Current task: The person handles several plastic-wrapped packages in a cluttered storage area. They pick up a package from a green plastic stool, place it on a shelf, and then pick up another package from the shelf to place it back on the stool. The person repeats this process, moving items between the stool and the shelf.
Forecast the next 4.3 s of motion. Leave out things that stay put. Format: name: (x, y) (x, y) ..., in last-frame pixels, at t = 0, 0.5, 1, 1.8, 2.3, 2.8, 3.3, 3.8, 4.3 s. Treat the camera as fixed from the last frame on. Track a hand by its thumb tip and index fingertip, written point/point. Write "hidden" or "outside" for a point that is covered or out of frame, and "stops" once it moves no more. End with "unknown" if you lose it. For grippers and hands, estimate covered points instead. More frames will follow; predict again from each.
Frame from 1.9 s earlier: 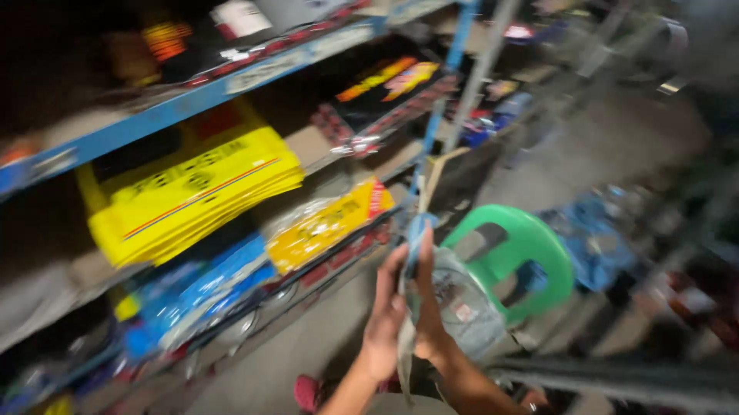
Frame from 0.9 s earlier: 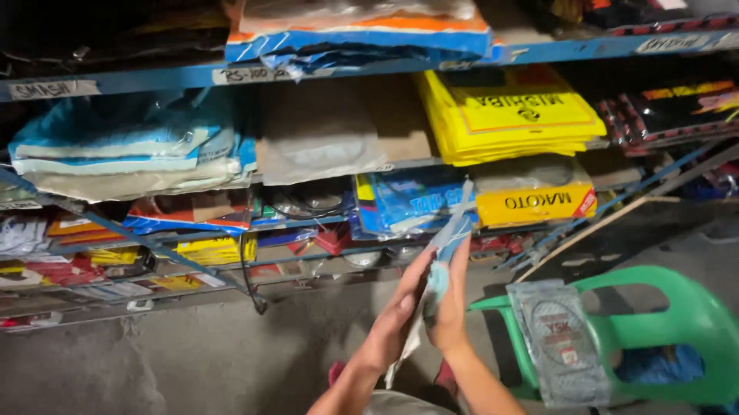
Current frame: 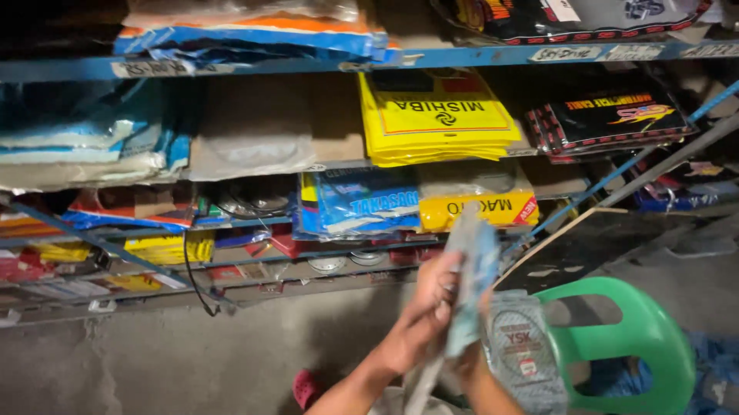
grey YSK plastic package: (453, 305) (422, 301) (382, 286) (357, 308) (433, 332) (446, 320) (325, 298) (257, 233) (243, 166)
small blue cloth: (477, 282) (438, 285) (348, 276) (365, 270) (448, 252) (467, 259) (385, 314) (278, 344) (297, 281)
left hand: (445, 313)/(464, 277) (419, 308)/(425, 264) (363, 301)/(379, 251) (335, 289)/(375, 233) (433, 305)/(442, 245) (449, 326)/(443, 269) (270, 322)/(250, 260) (133, 305)/(132, 280) (160, 216)/(168, 215)
right hand: (447, 310)/(468, 267) (426, 306)/(444, 253) (346, 310)/(351, 257) (352, 284)/(375, 242) (431, 273)/(452, 229) (462, 272)/(467, 229) (390, 322)/(390, 295) (287, 314)/(281, 300) (315, 222)/(304, 222)

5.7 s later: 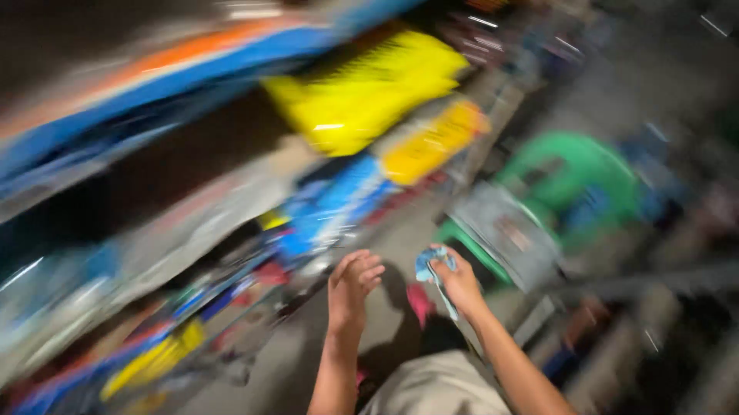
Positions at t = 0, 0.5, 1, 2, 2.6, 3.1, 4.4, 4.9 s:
grey YSK plastic package: (506, 234) (506, 234) (512, 229) (518, 215) (532, 172) (545, 191) (527, 208) (549, 214)
small blue cloth: (433, 267) (525, 266) (526, 234) (523, 237) (519, 224) (559, 235) (518, 237) (507, 231)
left hand: (356, 259)/(366, 253) (488, 253)/(485, 252) (481, 252)/(473, 251) (500, 225)/(493, 223) (524, 210)/(521, 209) (548, 216)/(545, 211) (524, 208)/(523, 201) (545, 222)/(544, 221)
right hand: (431, 264)/(432, 247) (522, 263)/(524, 262) (518, 236)/(527, 228) (524, 235)/(525, 235) (537, 209)/(534, 214) (556, 230)/(550, 239) (518, 243)/(518, 241) (547, 254)/(539, 242)

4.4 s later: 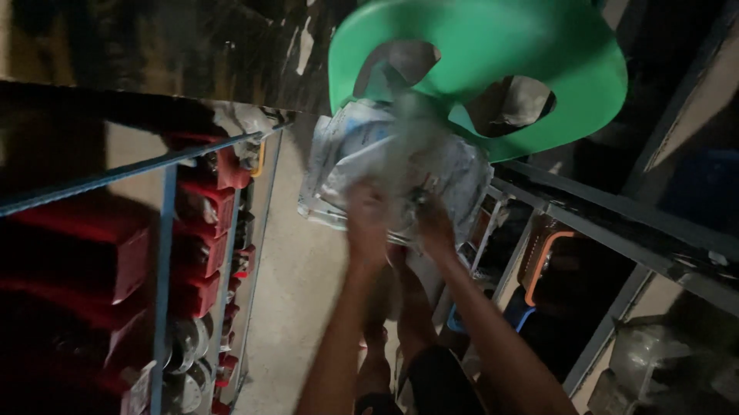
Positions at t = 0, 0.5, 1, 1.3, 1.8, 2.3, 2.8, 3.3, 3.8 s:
grey YSK plastic package: (398, 167) (429, 222) outside outside hidden hidden hidden hidden hidden
small blue cloth: (416, 202) (377, 302) outside hidden hidden hidden hidden hidden hidden
left hand: (388, 201)/(381, 189) (423, 290)/(422, 268) outside outside unknown
right hand: (419, 214)/(419, 204) (461, 264)/(440, 245) outside unknown

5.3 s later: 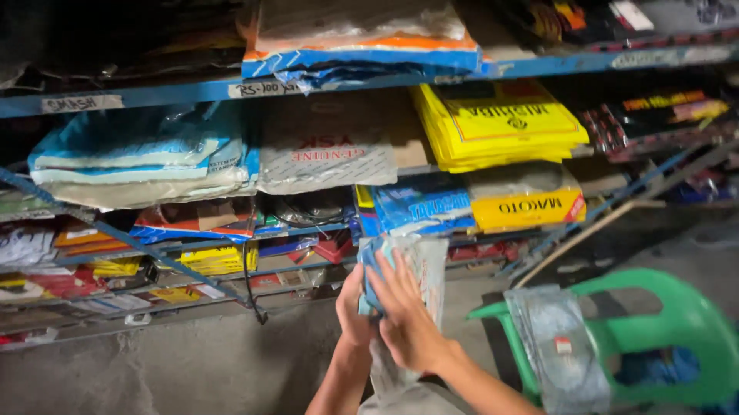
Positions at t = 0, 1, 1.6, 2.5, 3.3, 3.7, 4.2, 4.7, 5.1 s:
grey YSK plastic package: (410, 305) (441, 287) (471, 308) (465, 306) (476, 285) (468, 275) (423, 276) (436, 299) (436, 300)
small blue cloth: (374, 280) (470, 298) (488, 298) (510, 327) (485, 254) (445, 285) (425, 293) (441, 301) (437, 277)
left hand: (373, 283)/(378, 263) (438, 320)/(450, 257) (459, 293)/(454, 238) (372, 237)/(447, 229) (466, 292)/(484, 250) (445, 292)/(448, 249) (440, 322)/(428, 258) (436, 323)/(435, 260) (435, 316)/(429, 249)
right hand: (382, 320)/(370, 266) (476, 268)/(461, 260) (492, 263)/(471, 258) (504, 288)/(512, 275) (456, 284)/(493, 240) (441, 331)/(443, 279) (427, 321)/(422, 269) (430, 350)/(421, 291) (443, 312)/(442, 252)

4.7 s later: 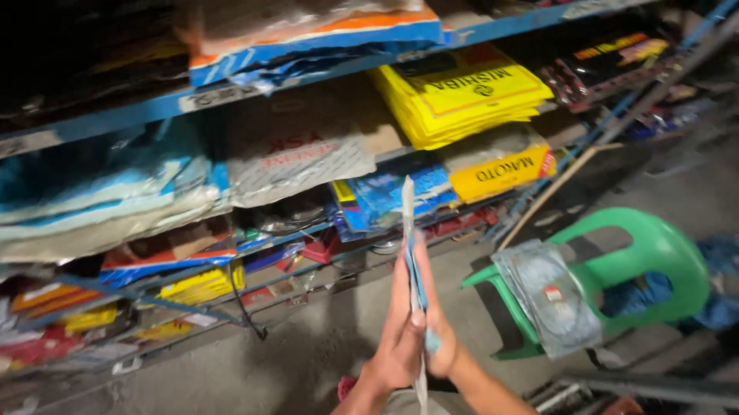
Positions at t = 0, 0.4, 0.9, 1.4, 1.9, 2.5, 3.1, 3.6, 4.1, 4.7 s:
grey YSK plastic package: (415, 288) (415, 288) (389, 270) (341, 297) (326, 304) (373, 299) (358, 260) (300, 261) (347, 283) (361, 274)
small blue cloth: (420, 288) (414, 265) (395, 267) (345, 273) (335, 318) (380, 296) (359, 261) (305, 320) (366, 353) hidden
left hand: (418, 314)/(409, 249) (415, 307)/(402, 239) (402, 330)/(391, 259) (343, 363)/(333, 269) (320, 378)/(301, 269) (398, 347)/(364, 263) (323, 357)/(327, 265) (307, 318)/(320, 275) (335, 320)/(326, 246) (368, 366)/(348, 279)
right hand: (415, 339)/(400, 280) (424, 299)/(416, 238) (400, 286)/(383, 217) (346, 304)/(338, 233) (335, 366)/(330, 266) (398, 330)/(371, 261) (359, 299)/(348, 234) (315, 340)/(293, 269) (365, 321)/(356, 270) (344, 293)/(353, 223)

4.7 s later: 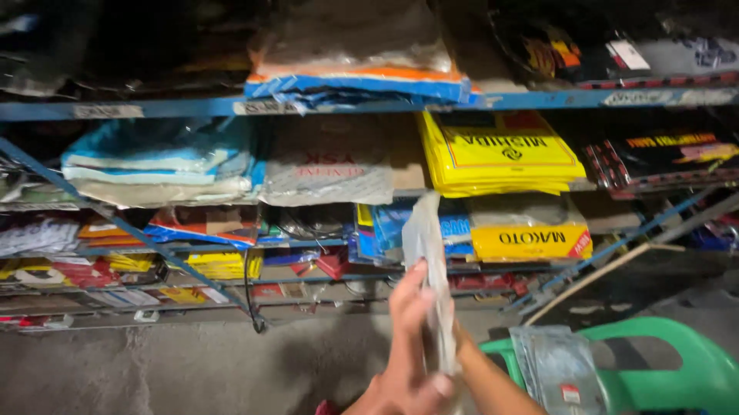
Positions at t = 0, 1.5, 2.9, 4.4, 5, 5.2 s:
grey YSK plastic package: (434, 288) (420, 301) (403, 295) (409, 335) (390, 300) (384, 313)
small blue cloth: hidden (476, 291) (403, 294) (439, 252) (378, 309) (397, 274)
left hand: (441, 370)/(429, 285) (461, 389)/(488, 330) (407, 373)/(405, 323) (373, 368)/(381, 326) (331, 318)/(353, 293) (335, 328)/(377, 302)
right hand: (408, 308)/(425, 243) (471, 290)/(463, 285) (409, 326)/(390, 280) (449, 238)/(443, 236) (370, 348)/(354, 304) (385, 306)/(392, 255)

